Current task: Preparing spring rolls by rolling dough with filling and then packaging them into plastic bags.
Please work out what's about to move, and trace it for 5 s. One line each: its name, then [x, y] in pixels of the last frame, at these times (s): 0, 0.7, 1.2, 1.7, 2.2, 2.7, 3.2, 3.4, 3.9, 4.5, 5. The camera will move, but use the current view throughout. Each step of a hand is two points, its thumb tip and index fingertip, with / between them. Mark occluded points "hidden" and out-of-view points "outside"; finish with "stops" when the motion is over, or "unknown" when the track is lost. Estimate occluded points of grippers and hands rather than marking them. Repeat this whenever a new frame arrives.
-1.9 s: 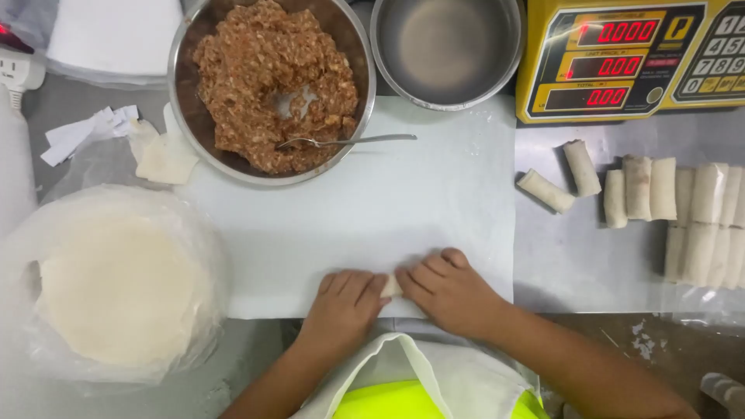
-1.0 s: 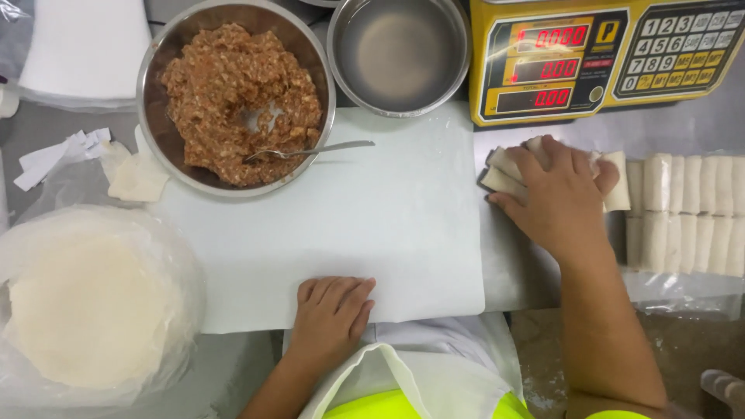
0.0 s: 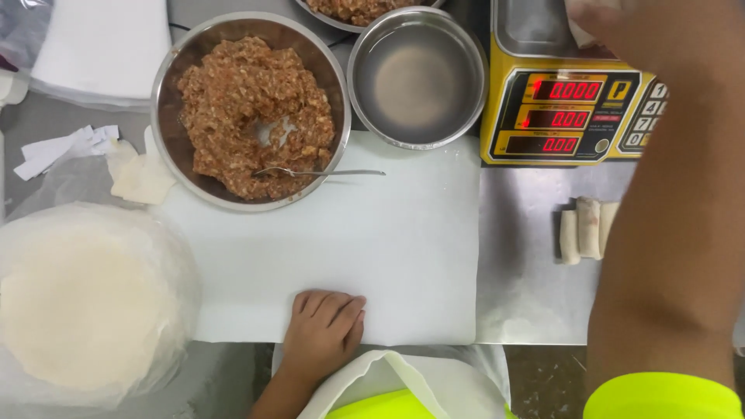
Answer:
spring roll: [542, 165] [607, 29] stops
spring roll: hidden hidden hidden hidden hidden hidden hidden hidden hidden [640, 245] [682, 60]
spring roll with filling stain: [569, 236] [558, 230] [534, 253] [695, 35] [691, 38] [686, 43] stops
spring roll: [589, 227] [589, 227] [589, 227] [589, 227] [589, 227] [552, 222] [554, 238] stops
spring roll: [609, 223] [609, 223] [609, 223] [609, 223] [598, 217] [585, 229] [570, 243] [483, 261] [597, 205] stops
right hand: [584, 3]/[620, 28] [543, 241]/[565, 211] [524, 263]/[543, 224] [665, 14]/outside [577, 228]/[610, 220] [552, 232]/[563, 216] [595, 234]/[583, 221] [487, 252]/[466, 254] [600, 228]/[601, 215] [661, 255]/[636, 227] [743, 18]/[720, 19]

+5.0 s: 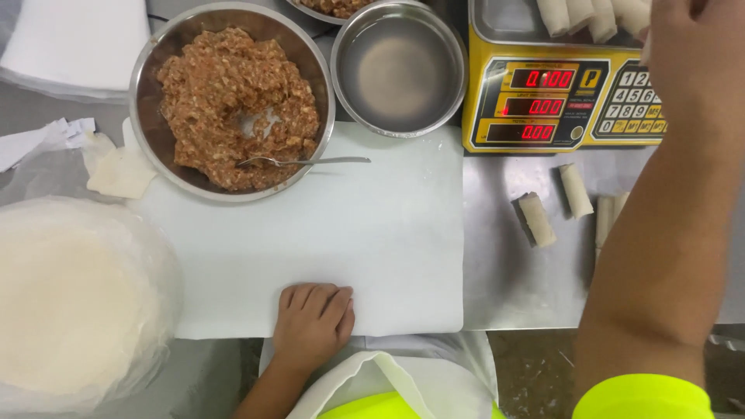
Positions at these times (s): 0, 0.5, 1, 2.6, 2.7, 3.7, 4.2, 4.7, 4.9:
spring roll: [647, 47] [628, 15] [628, 15] [628, 15] [628, 15] [628, 15] outside [634, 6] [630, 157]
clear plastic bag: hidden hidden hidden hidden hidden [325, 281] [307, 264] stops
left hand: [346, 300]/[349, 295] [345, 300]/[348, 295] [343, 301]/[346, 296] outside/[6, 6] unknown
right hand: [698, 5]/[679, 8] outside/[709, 31] [596, 101]/[595, 70] [500, 276]/[485, 265] [500, 276]/[485, 264] unknown

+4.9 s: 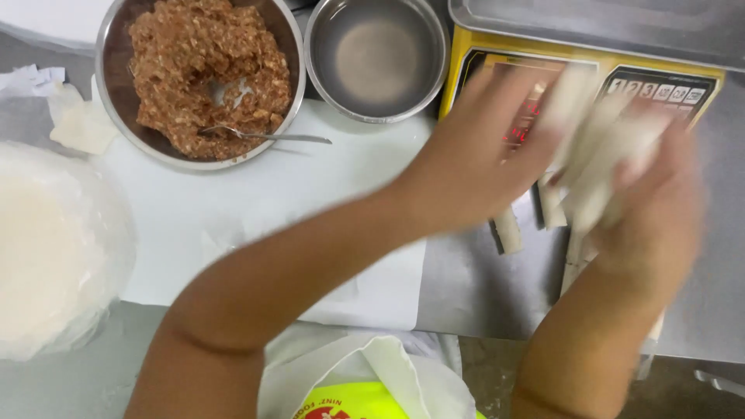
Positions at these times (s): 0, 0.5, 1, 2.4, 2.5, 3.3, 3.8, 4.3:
spring roll: [600, 169] [420, 240] stops
spring roll with filling stain: hidden [459, 247] [445, 259] stops
clear plastic bag: [233, 242] [251, 267] [269, 257] [281, 311] [245, 315] [217, 297] [182, 269] [182, 269]
left hand: [552, 108]/[575, 83] [337, 248]/[344, 222] [223, 249]/[218, 254] [319, 348]/[324, 349] [320, 356]/[327, 361] [313, 376]/[313, 382] [160, 257]/[183, 266] [232, 302]/[246, 262]
right hand: [620, 140]/[617, 113] [453, 255]/[465, 222] [383, 287]/[379, 259] [330, 332]/[314, 299] [319, 323]/[298, 298] [231, 309]/[236, 234] [358, 337]/[342, 305] [372, 281]/[378, 261]

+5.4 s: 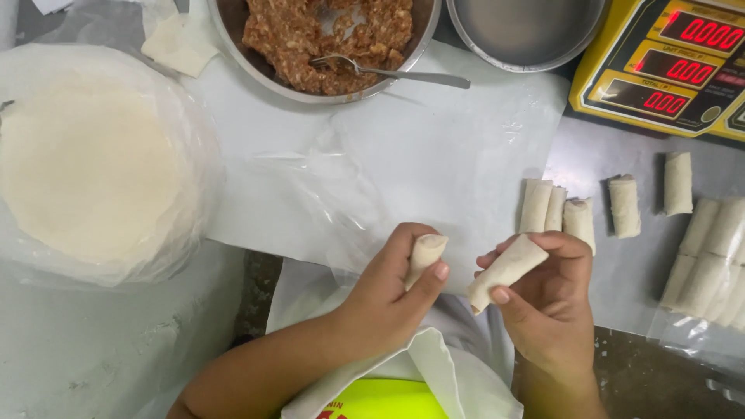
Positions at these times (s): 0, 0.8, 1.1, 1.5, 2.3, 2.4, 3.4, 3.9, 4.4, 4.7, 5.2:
spring roll: [424, 258] [471, 254] [443, 283] [446, 293] [452, 316] [447, 329] [425, 265] [434, 267] [432, 271] [418, 282] [404, 281]
spring roll: [508, 271] [497, 243] [493, 233] [493, 233] [493, 233] [493, 233] [493, 236] [475, 265] [454, 269] [444, 280] [428, 275]
left hand: [441, 263]/[441, 245] [482, 270]/[488, 228] [421, 254]/[456, 235] [438, 303]/[473, 259] [448, 297]/[466, 311] [444, 294]/[475, 317] [426, 275]/[443, 263] [434, 274]/[447, 238] [435, 280]/[445, 234] [446, 301]/[452, 233] [438, 277]/[452, 245]
right hand: [496, 290]/[533, 242] [488, 264]/[480, 252] [473, 282]/[472, 273] [457, 315]/[459, 294] [478, 312]/[470, 309] [484, 321]/[476, 315] [496, 241]/[506, 215] [477, 285]/[493, 249] [427, 327]/[467, 258] [436, 318]/[464, 272] [513, 233]/[553, 197]

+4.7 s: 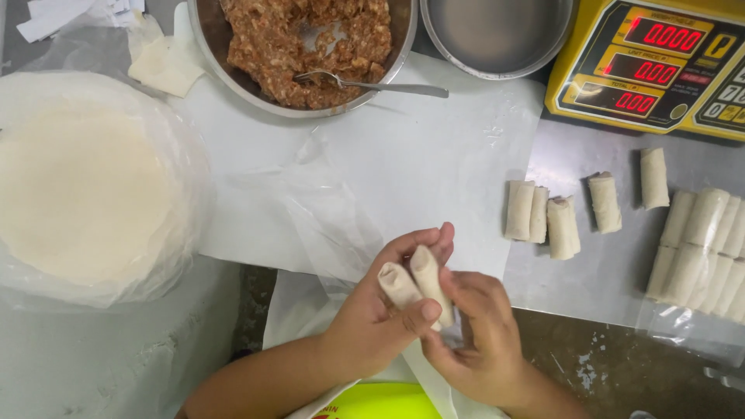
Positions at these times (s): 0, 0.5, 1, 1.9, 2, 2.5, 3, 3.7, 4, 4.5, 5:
spring roll: [400, 289] [389, 289] [395, 288] [393, 294] [392, 296] [385, 288] [392, 285] [393, 301] [396, 300] [401, 300] [406, 305]
spring roll: [431, 285] [414, 281] [419, 281] [416, 285] [417, 287] [410, 283] [418, 283] [420, 305] [423, 305] [427, 301] [435, 307]
spring roll: [519, 209] [518, 210] [479, 265] [435, 279] [437, 284] [432, 279] [442, 283] [447, 312] [448, 311] [452, 305] [462, 313]
spring roll with filling stain: [562, 228] [562, 228] [562, 228] [562, 228] [562, 228] [562, 228] [560, 222] [478, 305] [480, 302] [482, 301] [496, 312]
left hand: [433, 306]/[436, 239] [425, 282]/[437, 250] [428, 282]/[433, 236] [432, 291]/[431, 229] [431, 292]/[428, 227] [418, 276]/[431, 234] [426, 273]/[435, 237] [439, 291]/[469, 267] [439, 294]/[465, 258] [444, 295]/[457, 253] [450, 303]/[457, 254]
right hand: [428, 322]/[451, 276] [500, 235]/[535, 198] [492, 282]/[490, 247] [441, 340]/[458, 263] [435, 342]/[458, 264] [459, 340]/[456, 257] [545, 239]/[565, 216] [480, 291]/[476, 242] [478, 306]/[483, 250] [477, 309]/[486, 258] [485, 318]/[496, 271]

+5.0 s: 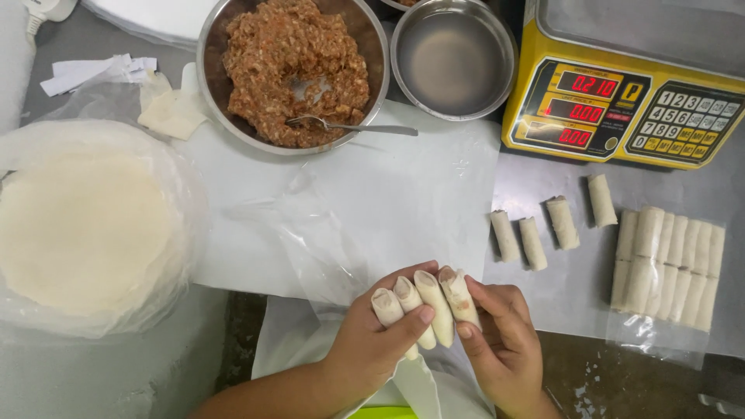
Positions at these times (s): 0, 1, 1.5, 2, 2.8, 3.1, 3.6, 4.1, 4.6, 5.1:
spring roll: [390, 314] [382, 308] [378, 303] [379, 312] [382, 296] [430, 261] [398, 377] [390, 308] [383, 281] [366, 269]
spring roll: [414, 311] [404, 306] [402, 299] [404, 307] [404, 287] [448, 236] [397, 354] [399, 295] [394, 277] [379, 261]
spring roll: [435, 308] [425, 304] [421, 295] [423, 303] [426, 285] [472, 226] [396, 336] [407, 282] [401, 275] [388, 259]
spring roll with filling stain: [460, 299] [458, 292] [453, 280] [448, 289] [442, 278] [477, 219] [392, 315] [418, 276] [420, 270] [412, 262]
clear plastic bag: [312, 236] [312, 236] [312, 236] [312, 236] [312, 236] [312, 236] [318, 236] [334, 228] [352, 230] [350, 230]
left hand: [429, 308]/[434, 268] [418, 299]/[433, 274] [415, 293]/[418, 258] [418, 302]/[425, 265] [423, 289]/[423, 237] [438, 302]/[416, 167] [332, 297]/[340, 309] [363, 295]/[363, 301] [392, 293]/[389, 307] [416, 308]/[418, 307]
right hand: [464, 326]/[470, 283] [465, 313]/[455, 262] [456, 315]/[457, 265] [449, 328]/[457, 273] [407, 351]/[467, 256] [448, 305]/[532, 191] [425, 375]/[391, 308] [413, 319]/[415, 260] [395, 312]/[418, 252] [399, 292]/[389, 243]

